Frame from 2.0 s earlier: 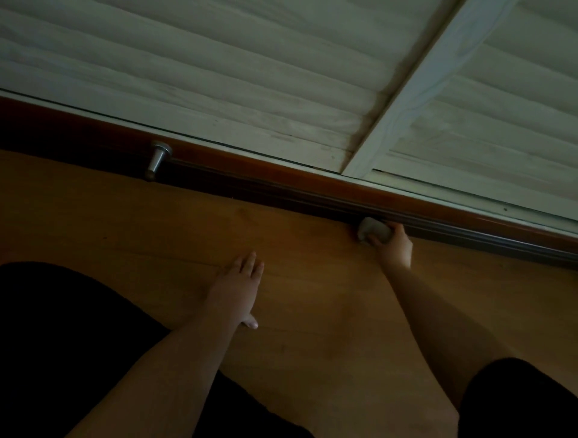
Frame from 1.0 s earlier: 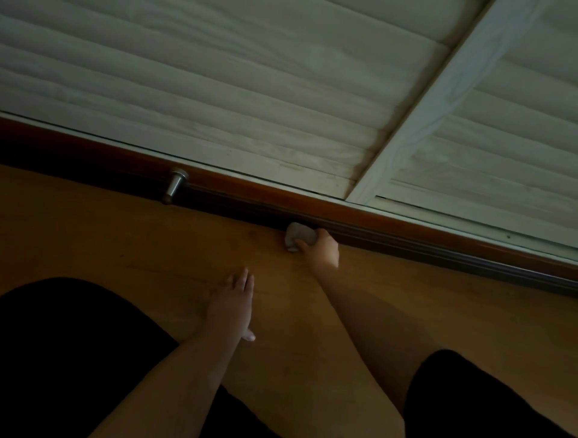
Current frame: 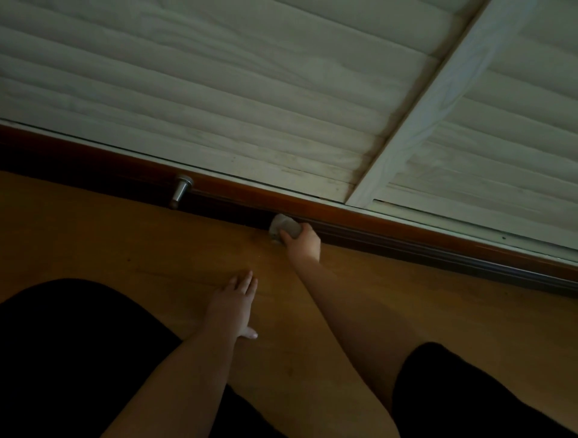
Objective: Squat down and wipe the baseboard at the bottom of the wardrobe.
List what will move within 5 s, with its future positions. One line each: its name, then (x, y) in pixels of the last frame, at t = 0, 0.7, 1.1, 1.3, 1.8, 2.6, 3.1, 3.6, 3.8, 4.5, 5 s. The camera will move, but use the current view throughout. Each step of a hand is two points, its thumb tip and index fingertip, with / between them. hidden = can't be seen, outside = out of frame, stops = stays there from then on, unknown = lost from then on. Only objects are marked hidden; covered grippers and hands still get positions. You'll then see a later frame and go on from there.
gray knitted cleaning cloth: (284, 228) (412, 254) (300, 224) (283, 218) (363, 236) (388, 291) (451, 380) (450, 378) (451, 381) (451, 375) (446, 377)
left hand: (256, 332)/(255, 273) (253, 331)/(255, 272) (264, 319)/(256, 273) (264, 316)/(256, 273) (269, 317)/(267, 275) (268, 321)/(273, 281) (298, 339)/(315, 295) (353, 341)/(373, 286) (352, 341)/(372, 286) (353, 337)/(375, 286) (382, 331)/(375, 280)
right hand: (283, 230)/(296, 224) (407, 258)/(417, 262) (297, 228)/(305, 222) (281, 219)/(292, 218) (358, 239)/(367, 238) (381, 296)/(394, 287) (444, 387)/(465, 373) (445, 382)/(464, 372) (447, 387)/(462, 374) (450, 379)/(458, 372) (445, 385)/(459, 371)

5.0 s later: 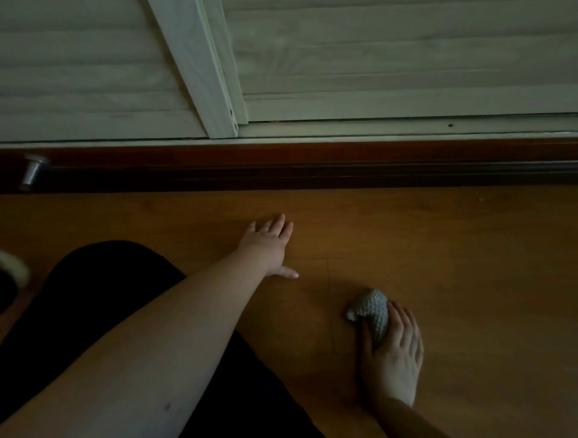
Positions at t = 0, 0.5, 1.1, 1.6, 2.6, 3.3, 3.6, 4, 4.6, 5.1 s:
gray knitted cleaning cloth: (370, 313) (376, 319) (284, 191) (329, 192) (282, 184) (420, 178) (419, 187) (297, 179) (358, 165) (407, 165)
left hand: (297, 274)/(291, 219) (299, 276)/(288, 216) (278, 293)/(268, 222) (284, 293)/(273, 220) (283, 289)/(273, 217) stops
right hand: (365, 322)/(389, 304) (359, 332)/(389, 314) (277, 200)/(292, 187) (325, 199)/(342, 183) (280, 191)/(293, 175) (414, 183)/(429, 166) (416, 192)/(432, 187) (290, 186)/(310, 171) (352, 167)/(369, 157) (401, 169)/(415, 159)

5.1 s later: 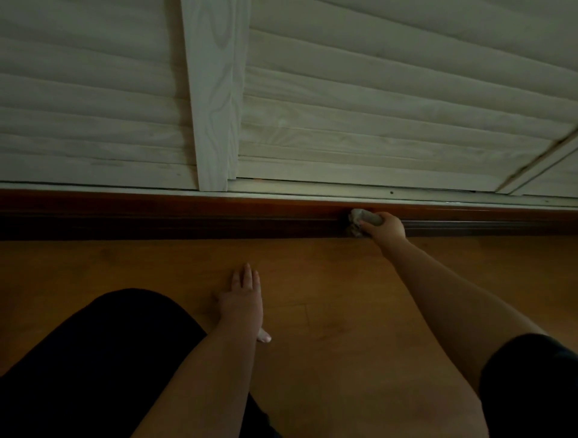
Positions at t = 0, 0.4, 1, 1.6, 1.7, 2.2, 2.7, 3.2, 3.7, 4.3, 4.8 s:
gray knitted cleaning cloth: (364, 220) (395, 248) (432, 315) (428, 314) (428, 314) (430, 315) (426, 316) (425, 318) (428, 315) (422, 270) (387, 243)
left hand: (266, 338)/(255, 268) (266, 330)/(264, 274) (291, 326)/(293, 271) (311, 328)/(321, 279) (314, 328)/(328, 280) (342, 318)/(363, 268) (353, 320)/(373, 264) (349, 309)/(371, 257) (348, 309)/(373, 259) (350, 307)/(377, 254) (345, 310)/(369, 259)
right hand: (361, 223)/(369, 216) (391, 251)/(405, 251) (429, 319)/(443, 303) (423, 321)/(438, 303) (422, 322)/(438, 303) (427, 319)/(439, 303) (428, 319)/(436, 306) (425, 320)/(433, 310) (430, 314)/(432, 309) (418, 274)/(428, 264) (383, 246)/(390, 239)

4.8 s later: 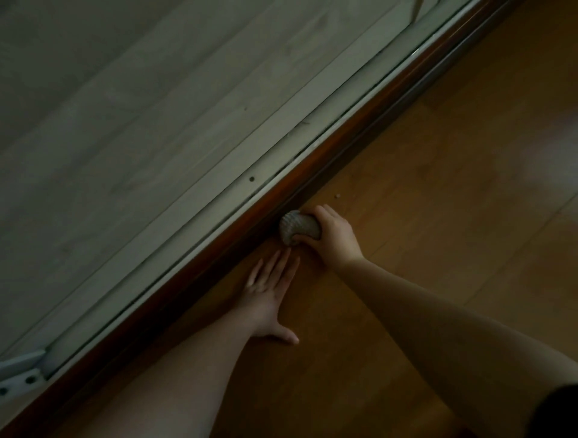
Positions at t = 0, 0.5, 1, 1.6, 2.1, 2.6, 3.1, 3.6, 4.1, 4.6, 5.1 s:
gray knitted cleaning cloth: (299, 227) (365, 167) (358, 182) (343, 182) (331, 205) (319, 198) (387, 134) (275, 231) (362, 142) (388, 123) (416, 171)
left hand: (297, 337)/(294, 254) (299, 335)/(296, 252) (300, 332)/(293, 252) (301, 336)/(290, 262) (307, 315)/(286, 254) (309, 320)/(287, 253) (309, 319)/(288, 252) (311, 321)/(287, 253) (309, 320)/(288, 253) (310, 320)/(289, 254) (334, 266)/(325, 225)
right hand: (296, 238)/(303, 215) (366, 175)/(367, 151) (357, 191)/(362, 170) (344, 187)/(347, 165) (330, 219)/(334, 191) (320, 210)/(318, 182) (385, 146)/(396, 120) (276, 238)/(275, 212) (360, 152)/(364, 129) (384, 130)/(396, 109) (407, 176)/(420, 158)

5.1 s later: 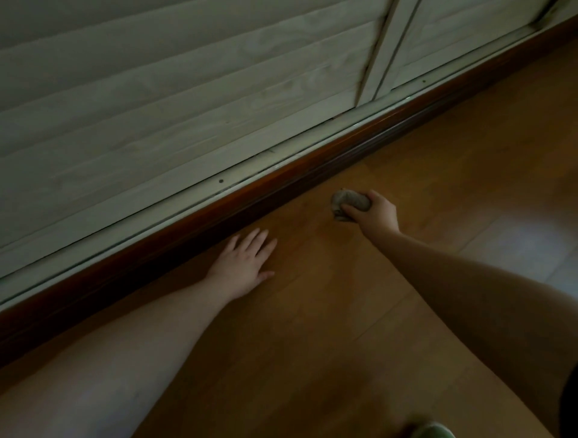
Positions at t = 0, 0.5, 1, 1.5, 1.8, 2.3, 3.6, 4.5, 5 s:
gray knitted cleaning cloth: (349, 203) (342, 204) (335, 212) (338, 208) (344, 203) (312, 198) (327, 188) (408, 125) (354, 164)
left hand: (275, 269)/(275, 235) (308, 190)/(324, 162) (314, 178)/(319, 143) (315, 173)/(319, 142) (316, 172)/(321, 138) (318, 173)/(328, 141) (313, 165)/(330, 139) (313, 172)/(328, 143) (315, 173)/(329, 141)
right hand: (341, 205)/(352, 195) (339, 207)/(349, 198) (336, 217)/(346, 208) (335, 213)/(346, 204) (339, 205)/(350, 193) (307, 200)/(317, 186) (324, 192)/(333, 179) (407, 126)/(416, 119) (350, 167)/(361, 154)

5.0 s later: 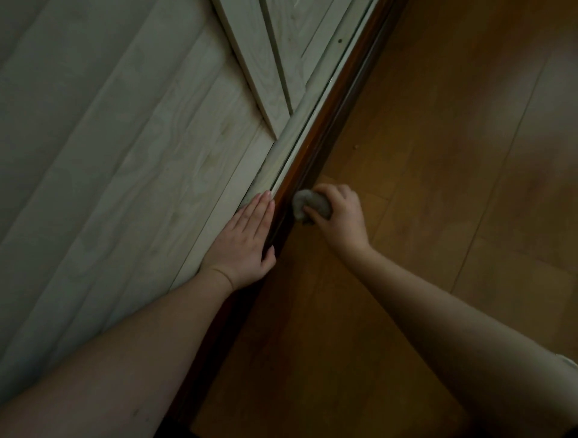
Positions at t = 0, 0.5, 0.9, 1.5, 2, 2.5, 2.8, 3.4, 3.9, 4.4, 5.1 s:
gray knitted cleaning cloth: (311, 205) (309, 194) (353, 100) (292, 250) (305, 229) (339, 160) (357, 127) (367, 195) (375, 194) (378, 167) (387, 149)
left hand: (275, 245)/(269, 199) (280, 249)/(269, 199) (280, 250)/(271, 199) (276, 245)/(271, 199) (277, 246)/(270, 199) (276, 246)/(269, 201) (275, 247)/(270, 202) (279, 241)/(270, 197) (330, 139)/(322, 91) (331, 144)/(323, 103) (333, 142)/(323, 96)
right hand: (309, 211)/(312, 189) (308, 202)/(312, 181) (350, 105)/(359, 87) (288, 259)/(297, 238) (309, 235)/(306, 213) (341, 163)/(340, 145) (357, 131)/(365, 114) (367, 200)/(378, 179) (376, 203)/(382, 179) (379, 175)/(387, 154) (378, 160)/(389, 140)

